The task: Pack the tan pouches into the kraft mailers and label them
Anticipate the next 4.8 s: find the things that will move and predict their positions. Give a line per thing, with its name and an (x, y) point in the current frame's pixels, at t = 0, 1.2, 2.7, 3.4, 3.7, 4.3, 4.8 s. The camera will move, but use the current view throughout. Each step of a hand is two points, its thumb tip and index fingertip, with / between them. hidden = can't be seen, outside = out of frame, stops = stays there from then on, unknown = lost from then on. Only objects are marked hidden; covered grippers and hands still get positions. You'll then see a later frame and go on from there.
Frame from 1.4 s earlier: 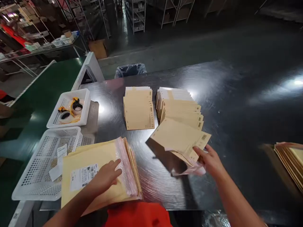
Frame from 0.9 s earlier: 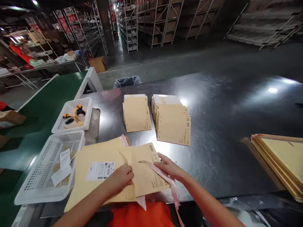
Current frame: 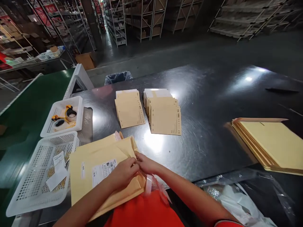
tan pouch: (166, 119) (166, 119) (166, 119) (165, 126) (148, 139) (140, 157) hidden
labeled kraft mailer: (105, 177) (103, 169) hidden hidden hidden hidden hidden
labeled kraft mailer: hidden hidden (104, 157) (104, 157) (102, 161) (101, 168) (106, 169)
bunch of pink adhesive liner strips: (159, 187) (184, 158) (155, 167) (173, 143) (159, 162) (157, 178) (148, 184)
left hand: (133, 172)/(135, 173) (116, 169)/(117, 160) unknown
right hand: (133, 161)/(130, 159) (146, 158)/(150, 161) (158, 144)/(157, 145) (174, 129)/(176, 128) (165, 142)/(163, 140) (147, 150)/(145, 149) (136, 162)/(134, 163)

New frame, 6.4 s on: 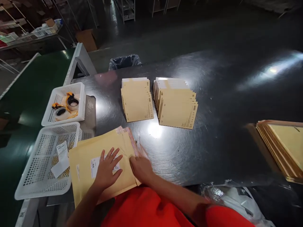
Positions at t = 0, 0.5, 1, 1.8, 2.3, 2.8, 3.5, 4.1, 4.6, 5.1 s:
tan pouch: (138, 107) (138, 107) (140, 105) (154, 162) hidden hidden hidden hidden hidden hidden
labeled kraft mailer: hidden hidden (98, 161) (103, 169) (110, 171) (113, 169) (112, 168) (112, 166) hidden hidden
bunch of pink adhesive liner strips: (143, 153) (148, 171) (145, 125) (173, 189) (160, 194) (241, 134) (155, 186) (160, 172) (159, 179) (153, 131)
right hand: (132, 157)/(132, 158) (152, 160)/(150, 160) (148, 110)/(152, 110) (165, 159)/(160, 153) (148, 170)/(146, 170) (262, 137)/(227, 128) (139, 164)/(140, 168) (142, 172)/(144, 175) (157, 161)/(161, 166) (147, 110)/(152, 108)

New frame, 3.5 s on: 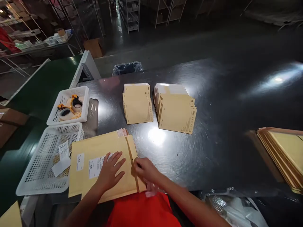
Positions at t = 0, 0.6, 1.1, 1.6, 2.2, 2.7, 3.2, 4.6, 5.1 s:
tan pouch: (139, 110) (139, 110) (139, 110) (139, 111) (150, 129) hidden hidden hidden hidden
labeled kraft mailer: hidden hidden hidden (99, 163) (102, 163) (111, 172) (115, 168) (113, 167) hidden
bunch of pink adhesive liner strips: (152, 189) (158, 176) (157, 182) (153, 135) (167, 159) (159, 191) (166, 191) (162, 190) (174, 152)
right hand: (137, 167)/(138, 170) (140, 176)/(142, 178) (156, 164)/(159, 170) (146, 114)/(151, 113) (165, 135)/(165, 131) (136, 165)/(133, 164) (153, 171)/(155, 174) (145, 180)/(146, 180) (182, 131)/(182, 130)

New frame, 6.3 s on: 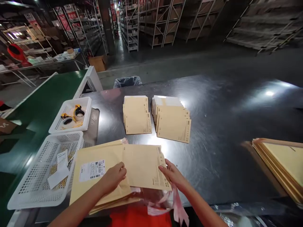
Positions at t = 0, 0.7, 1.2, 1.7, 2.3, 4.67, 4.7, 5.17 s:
tan pouch: (146, 166) (139, 169) hidden hidden hidden hidden hidden hidden
tan pouch: (174, 128) (174, 128) (174, 128) (174, 128) (174, 128) (162, 143) (159, 145) (139, 164)
labeled kraft mailer: (100, 175) (103, 180) (106, 171) (107, 171) (103, 170) hidden hidden hidden
bunch of pink adhesive liner strips: (173, 203) (166, 205) (169, 201) (157, 195) (144, 189) hidden hidden hidden
left hand: (122, 175)/(123, 177) (130, 179)/(131, 179) (115, 180)/(121, 170) (114, 182)/(119, 174) (120, 176)/(123, 170) (121, 173)/(124, 170) (122, 172)/(124, 170) (126, 177)/(127, 176)
right hand: (160, 165)/(156, 160) (145, 165)/(142, 162) (146, 187)/(143, 183) unknown

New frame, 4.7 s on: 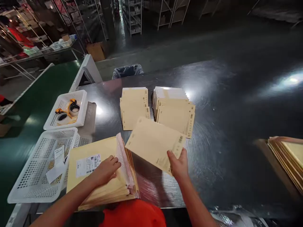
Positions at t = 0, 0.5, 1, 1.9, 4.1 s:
tan pouch: (155, 145) (131, 168) hidden hidden hidden
labeled kraft mailer: (97, 169) (90, 173) (101, 174) (104, 172) hidden
bunch of pink adhesive liner strips: hidden hidden hidden (147, 158) (152, 138)
left hand: (114, 173)/(118, 170) (119, 179)/(119, 179) (117, 180)/(126, 174) (111, 182)/(112, 166) (98, 179)/(104, 171)
right hand: (170, 150)/(175, 147) (140, 160)/(141, 155) (126, 167)/(121, 168) (166, 167)/(160, 164) (146, 121)/(150, 122)

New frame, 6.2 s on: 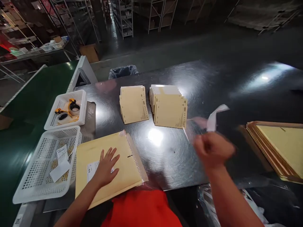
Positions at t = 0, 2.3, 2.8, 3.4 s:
tan pouch: (135, 110) (133, 111) (137, 114) (140, 157)
bunch of pink adhesive liner strips: (212, 119) (147, 131) (148, 135) (173, 182)
left hand: (115, 166)/(120, 157) (120, 174)/(127, 161) (122, 162)/(124, 160) (130, 167)/(132, 167)
right hand: (187, 132)/(181, 138) (147, 116)/(149, 116) (148, 120)/(148, 120) (150, 157)/(147, 155)

